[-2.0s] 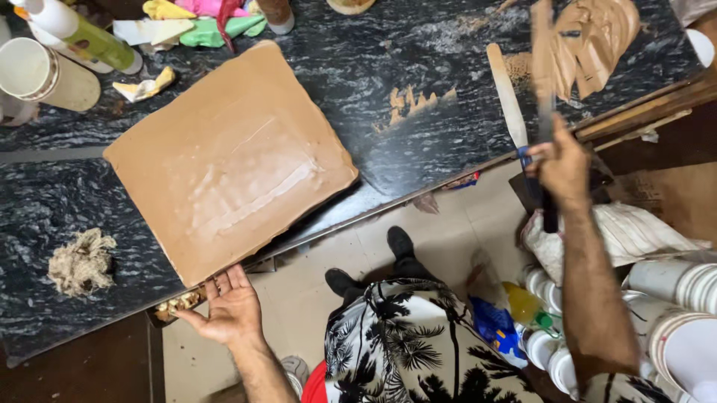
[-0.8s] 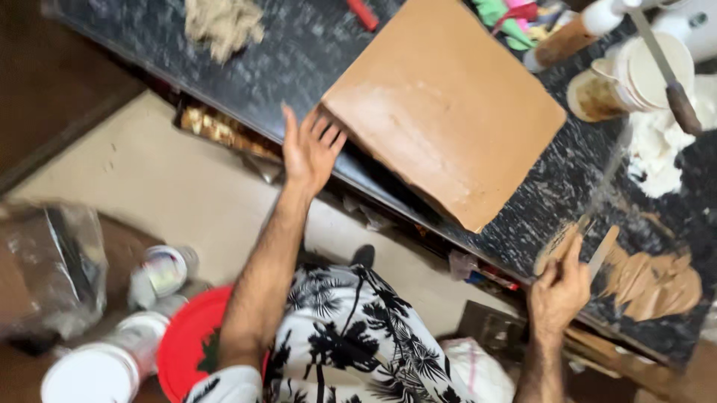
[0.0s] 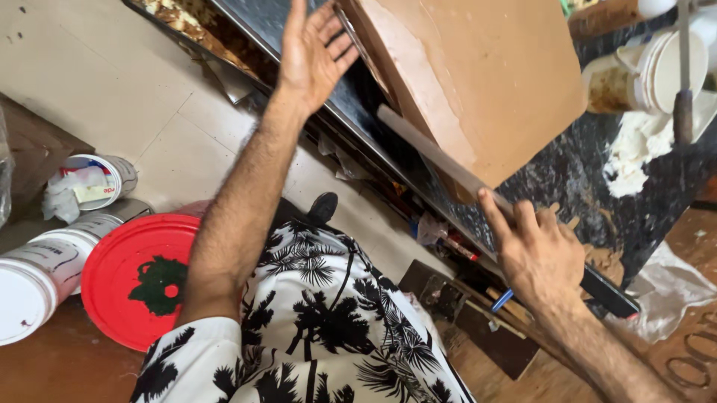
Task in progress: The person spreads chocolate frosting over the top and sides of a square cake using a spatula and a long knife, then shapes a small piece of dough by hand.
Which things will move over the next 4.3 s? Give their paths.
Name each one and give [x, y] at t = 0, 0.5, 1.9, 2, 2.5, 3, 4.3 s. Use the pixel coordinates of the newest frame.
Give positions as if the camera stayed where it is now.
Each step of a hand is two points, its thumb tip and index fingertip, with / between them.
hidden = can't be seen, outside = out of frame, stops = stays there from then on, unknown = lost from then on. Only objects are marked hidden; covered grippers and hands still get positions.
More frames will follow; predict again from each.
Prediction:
square chocolate-frosted cake: [470, 73] [464, 66] [493, 74] [490, 74] [482, 79] [503, 75] [510, 91]
long knife with black handle: [493, 201] [543, 252] [520, 197] [524, 218] [606, 263] [579, 227] [616, 292]
left hand: outside/[334, 5] [305, 33]/[335, 43] [305, 45]/[356, 58] [303, 40]/[353, 54] [304, 6]/[332, 16] [322, 76]/[364, 76] [319, 64]/[360, 72]
right hand: [507, 233]/[484, 192] [530, 293]/[539, 270] [536, 227]/[510, 193] [539, 247]/[512, 210] [576, 301]/[594, 287] [543, 246]/[560, 230] [581, 337]/[599, 324]

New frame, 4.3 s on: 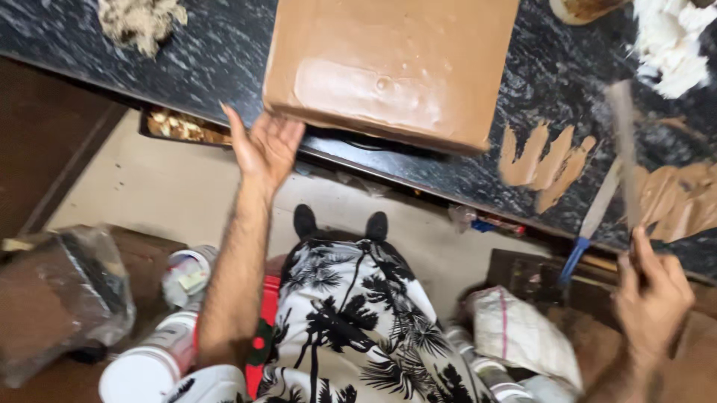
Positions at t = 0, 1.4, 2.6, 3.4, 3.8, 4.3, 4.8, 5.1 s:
square chocolate-frosted cake: [390, 54] [428, 39] [371, 50] [375, 20] stops
long knife with black handle: [631, 196] [478, 186] [585, 232] [517, 143] [444, 139] [434, 145] [515, 186] [436, 207]
spatula with blue handle: [594, 215] [594, 215] [594, 215] [593, 205] [485, 188] [600, 230] [495, 200] [551, 204]
left hand: [224, 112]/[280, 102] [370, 164]/[364, 137] [364, 141]/[355, 130] [453, 222]/[448, 228] [406, 209]/[404, 215] [395, 212]/[390, 219] [460, 220]/[448, 226] [380, 238]/[380, 239]
right hand: [614, 263]/[625, 240] [469, 222]/[481, 194] [562, 256]/[578, 235] [567, 250]/[601, 231] [484, 228]/[497, 208] [591, 251]/[590, 246] [506, 249]/[511, 230] [546, 244]/[554, 229]

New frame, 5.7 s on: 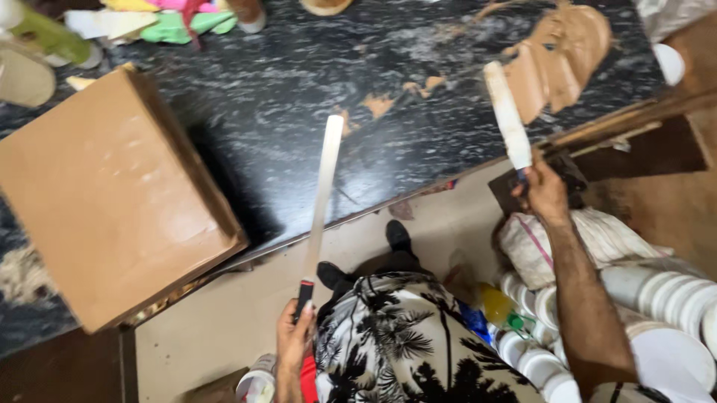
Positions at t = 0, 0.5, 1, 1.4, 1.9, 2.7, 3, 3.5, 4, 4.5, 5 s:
square chocolate-frosted cake: [112, 197] [112, 197] [112, 197] [112, 197] [112, 197] [112, 197] [112, 197] [112, 197] [112, 197] [112, 197] [25, 218]
long knife with black handle: [320, 218] [318, 207] [316, 217] [311, 202] [358, 161] outside hidden hidden hidden hidden hidden
spatula with blue handle: [513, 132] [399, 187] [502, 86] [373, 152] [473, 106] [455, 134] stops
left hand: [309, 306]/[310, 312] [319, 288]/[322, 296] [323, 299]/[327, 306] [326, 284]/[327, 291] [373, 246]/[362, 245] [350, 226]/[336, 202] [322, 247]/[307, 235] [319, 305]/[308, 302] [273, 326]/[264, 320] [224, 335]/[208, 322] [229, 330]/[201, 316]
right hand: [522, 171]/[520, 154] [428, 210]/[425, 192] [497, 129]/[510, 108] [407, 172]/[399, 150] [479, 152]/[480, 127] outside outside [560, 83]/[562, 70] [501, 123]/[501, 106] [300, 130]/[294, 119] outside

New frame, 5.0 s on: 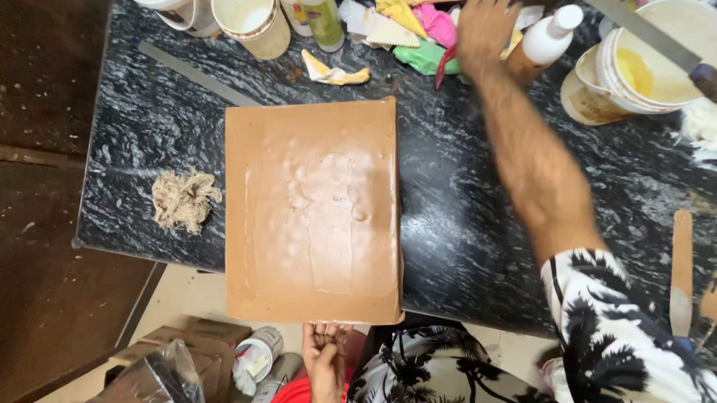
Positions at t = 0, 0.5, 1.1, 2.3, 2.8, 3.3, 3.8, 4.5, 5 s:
square chocolate-frosted cake: [314, 210] [351, 215] [404, 224] [400, 232] [422, 247] [417, 260] [430, 254] [433, 256] [411, 253]
small black scraper: hidden hidden [484, 178] [441, 281] [542, 297] [532, 244] [476, 207] [449, 332] [462, 257]
left hand: [338, 342]/[319, 313] [307, 353]/[294, 327] [293, 342]/[284, 313] [298, 333]/[288, 295] [327, 344]/[314, 305] [313, 351]/[315, 310] [343, 354]/[336, 305] [375, 339]/[360, 289] [371, 330]/[372, 296]

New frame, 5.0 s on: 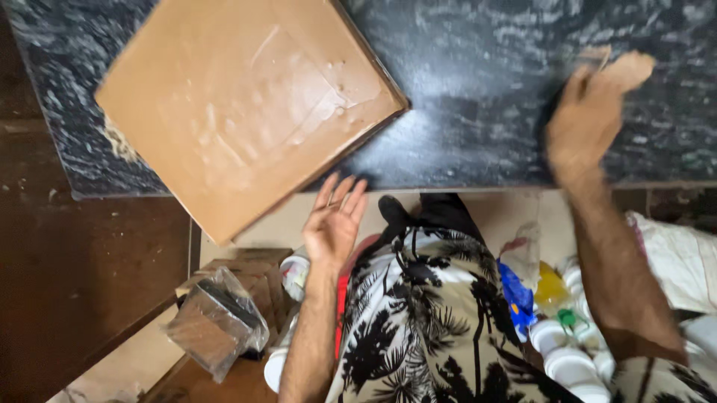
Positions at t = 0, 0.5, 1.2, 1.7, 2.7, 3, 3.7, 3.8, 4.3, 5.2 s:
square chocolate-frosted cake: [249, 98] [264, 111] [244, 102] [242, 120] [247, 112] [242, 100] [239, 88] [241, 90] [255, 106] [243, 86]
small black scraper: [381, 95] outside outside [354, 177] [404, 58] [363, 31] [475, 140] [524, 108] [404, 36] [437, 120]
left hand: [328, 212]/[328, 179] [245, 240]/[245, 218] [271, 239]/[264, 208] [284, 233]/[268, 192] [257, 234]/[257, 202] [281, 224]/[274, 188] [320, 206]/[305, 168] [329, 202]/[313, 168] [242, 229]/[248, 205] [295, 225]/[280, 189]
right hand: [577, 87]/[577, 82] [398, 17]/outside [369, 21]/outside [388, 186]/[371, 166] [423, 74]/[422, 54] [397, 65]/[387, 41] [492, 171]/[479, 160] [515, 147]/[508, 123] [422, 63]/[426, 39] [457, 149]/[445, 142]

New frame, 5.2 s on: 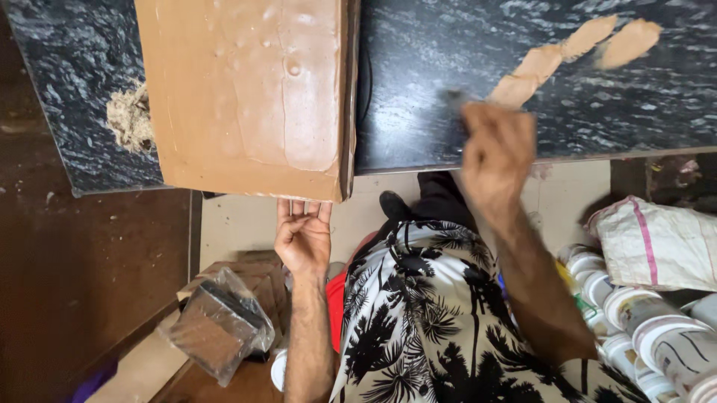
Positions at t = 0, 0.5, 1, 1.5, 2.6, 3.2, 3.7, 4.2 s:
square chocolate-frosted cake: [249, 78] [270, 63] [245, 105] [257, 87] [241, 78] [246, 106] [269, 129] [328, 83]
small black scraper: [455, 105] [470, 103] stops
left hand: [301, 221]/[285, 184] [294, 224]/[278, 186] [286, 253]/[286, 209] [310, 222]/[308, 179] [305, 230]/[290, 189] [310, 232]/[299, 180] [279, 212]/[269, 168] [247, 198]/[257, 177]
right hand: [468, 140]/[456, 133] outside [344, 50]/[324, 50] [355, 170]/[350, 166] outside/[363, 0] [362, 151]/[351, 146] [681, 95]/[700, 71] [687, 113]/[710, 130]

